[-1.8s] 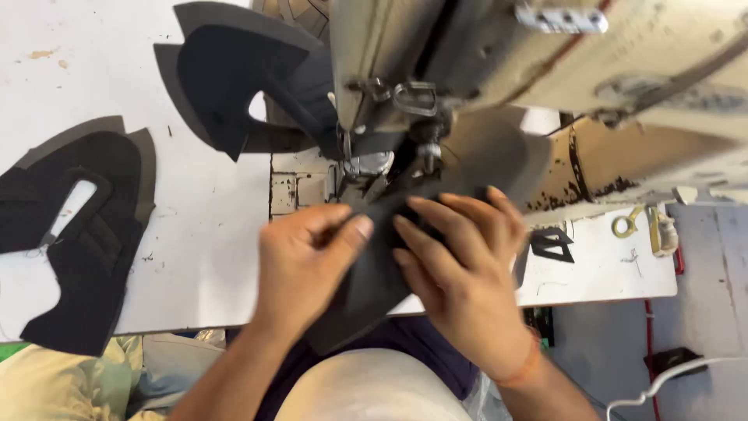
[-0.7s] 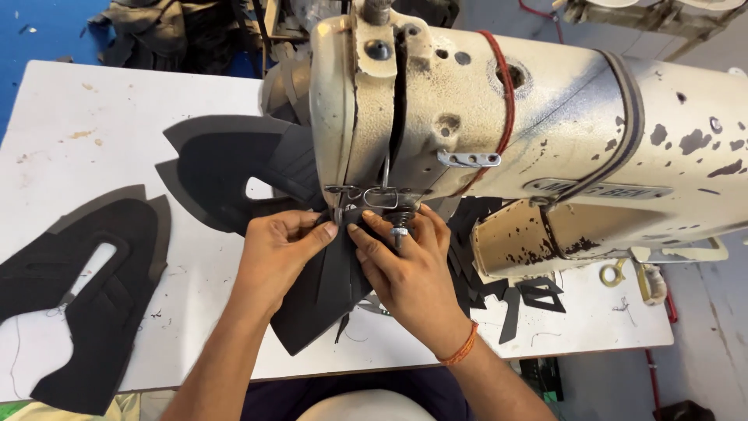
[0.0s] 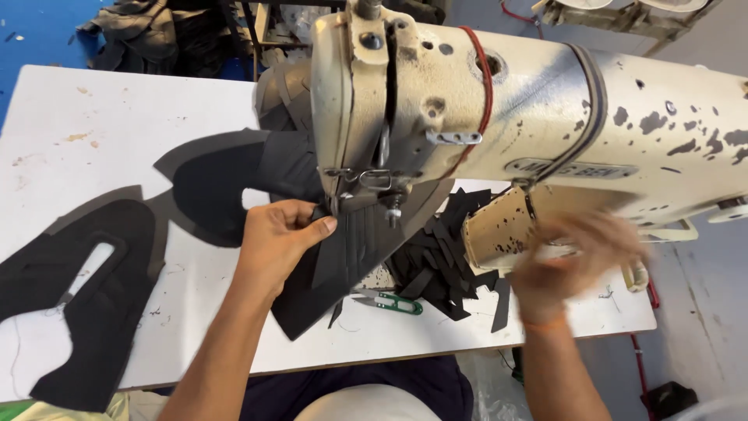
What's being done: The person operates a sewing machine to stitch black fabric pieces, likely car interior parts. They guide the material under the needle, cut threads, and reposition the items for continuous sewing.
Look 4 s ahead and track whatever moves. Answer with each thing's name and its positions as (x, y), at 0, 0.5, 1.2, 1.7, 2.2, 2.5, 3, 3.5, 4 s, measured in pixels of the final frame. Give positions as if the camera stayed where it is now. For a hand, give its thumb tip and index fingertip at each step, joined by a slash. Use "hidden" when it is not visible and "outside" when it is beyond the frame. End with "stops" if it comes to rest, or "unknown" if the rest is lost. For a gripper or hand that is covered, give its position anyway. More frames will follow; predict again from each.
black fabric shoe upper: (351, 246) (338, 249) (332, 254) (336, 244) (332, 234) (319, 218) (305, 222) (327, 228) (327, 222)
black fabric shoe upper: (240, 178) (267, 142) (282, 117) stops
left hand: (331, 223)/(326, 216) (325, 223)/(316, 223) (325, 223)/(317, 222) (319, 217)/(322, 207) (323, 225)/(317, 222) (322, 223)/(319, 205) (319, 202)/(319, 186) (326, 220)/(314, 206) (318, 202)/(305, 201)
right hand: (551, 221)/(553, 224) (322, 164)/(303, 144) (340, 266)/(350, 237) (335, 258)/(347, 235) (347, 251)/(350, 218) (346, 237)/(351, 204) (343, 206)/(343, 199) (355, 253)/(366, 218) (350, 246)/(356, 208)

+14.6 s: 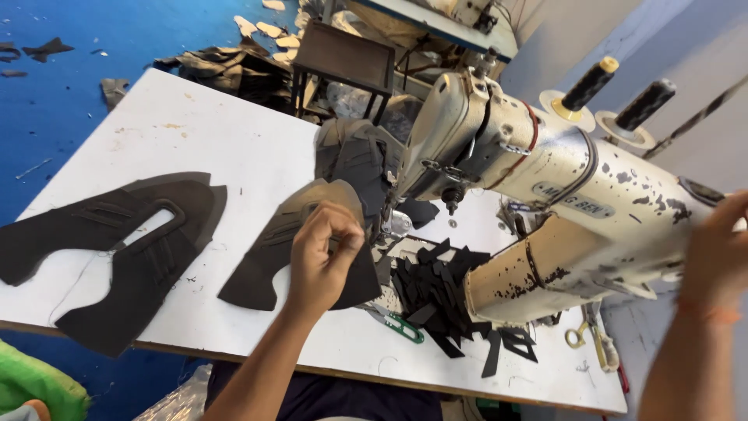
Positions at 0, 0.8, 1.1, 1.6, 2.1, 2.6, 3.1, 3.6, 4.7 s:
black sewing thread: (365, 234) (375, 301) (368, 305) (389, 298) (390, 295) (395, 262) (390, 197) hidden hidden
left hand: (364, 232)/(355, 241) (365, 288)/(355, 292) (373, 310)/(365, 313) (387, 301)/(383, 301) (393, 296)/(386, 293) (388, 267)/(388, 270) (407, 192)/(408, 202) (410, 188)/(408, 203) (398, 193)/(392, 207)
right hand: (736, 212)/(729, 212) (369, 306)/(380, 308) (371, 324)/(368, 308) (387, 307)/(379, 304) (391, 299)/(383, 301) (402, 280)/(401, 276) (410, 195)/(417, 195) (403, 182)/(401, 180) (400, 205)/(403, 190)

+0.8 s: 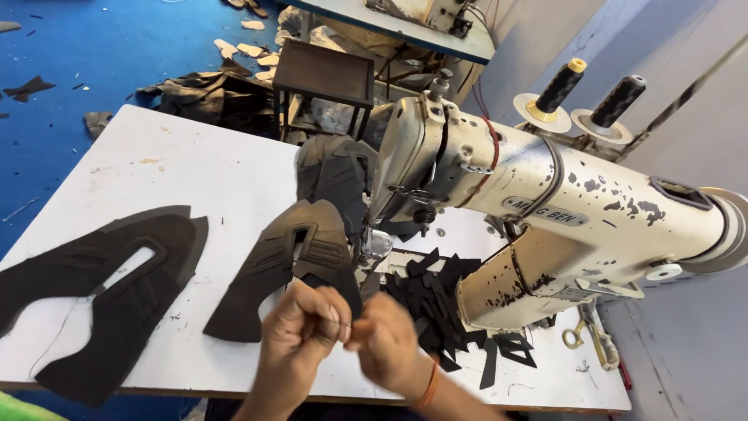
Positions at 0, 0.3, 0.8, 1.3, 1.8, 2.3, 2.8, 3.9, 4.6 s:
black sewing thread: (349, 327) (348, 330) (365, 323) (365, 320) (369, 285) (366, 219) hidden hidden hidden
left hand: (339, 315)/(327, 321) (350, 336)/(341, 340) (362, 327)/(358, 327) (366, 323)/(358, 320) (363, 291)/(364, 294) (383, 211)/(385, 221) (386, 207)/(385, 222) (374, 213)/(368, 228) (380, 223)/(379, 220)
right hand: (345, 333)/(356, 334) (354, 349)/(350, 332) (365, 332)/(358, 329) (367, 324)/(361, 326) (377, 303)/(375, 300) (382, 217)/(388, 216) (377, 202)/(376, 200) (375, 225)/(377, 210) (377, 216)/(377, 202)

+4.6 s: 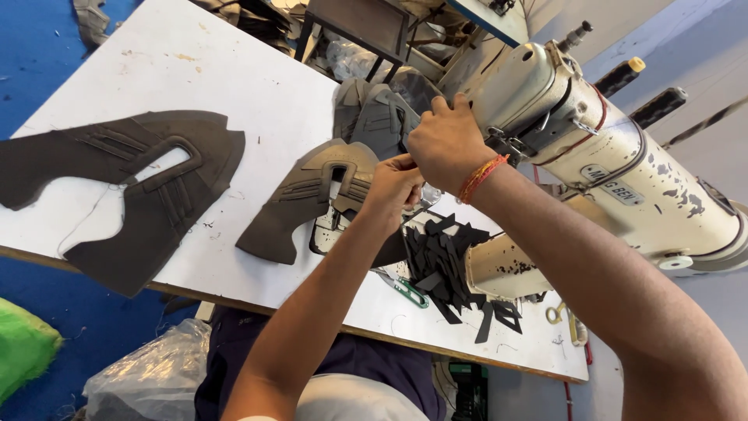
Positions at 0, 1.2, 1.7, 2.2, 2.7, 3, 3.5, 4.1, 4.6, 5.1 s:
green thread snips: (404, 289) (404, 289) (404, 289) (404, 289) (404, 289) (404, 289) (404, 289) (404, 289) (394, 284) (443, 312)
black sewing thread: hidden hidden (470, 157) (429, 265) (424, 276) (430, 255) (425, 282) (440, 323) (453, 277) (482, 252)
left hand: (430, 173)/(430, 170) (436, 166)/(430, 176) (430, 171)/(427, 182) (420, 284)/(412, 285) (425, 290)/(423, 288) (445, 186)/(447, 162) (439, 182)/(443, 155) (453, 308)/(453, 301) (447, 289)/(451, 282) (474, 249)/(475, 242)
right hand: (434, 165)/(435, 151) (434, 171)/(435, 156) (521, 162)/(524, 152) (453, 245)/(447, 226) (438, 280)/(428, 278) (423, 336)/(415, 333) (419, 331)/(400, 316) (444, 337)/(441, 336) (411, 293)/(411, 282) (475, 295)/(452, 311)

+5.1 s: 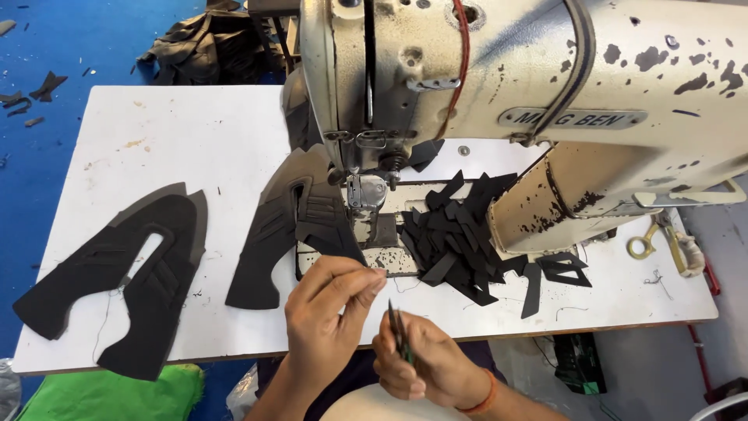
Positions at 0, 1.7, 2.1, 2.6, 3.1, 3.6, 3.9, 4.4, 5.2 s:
black sewing thread: (390, 278) hidden (322, 166) stops
right hand: (418, 320)/(392, 348) (396, 301)/(397, 279) stops

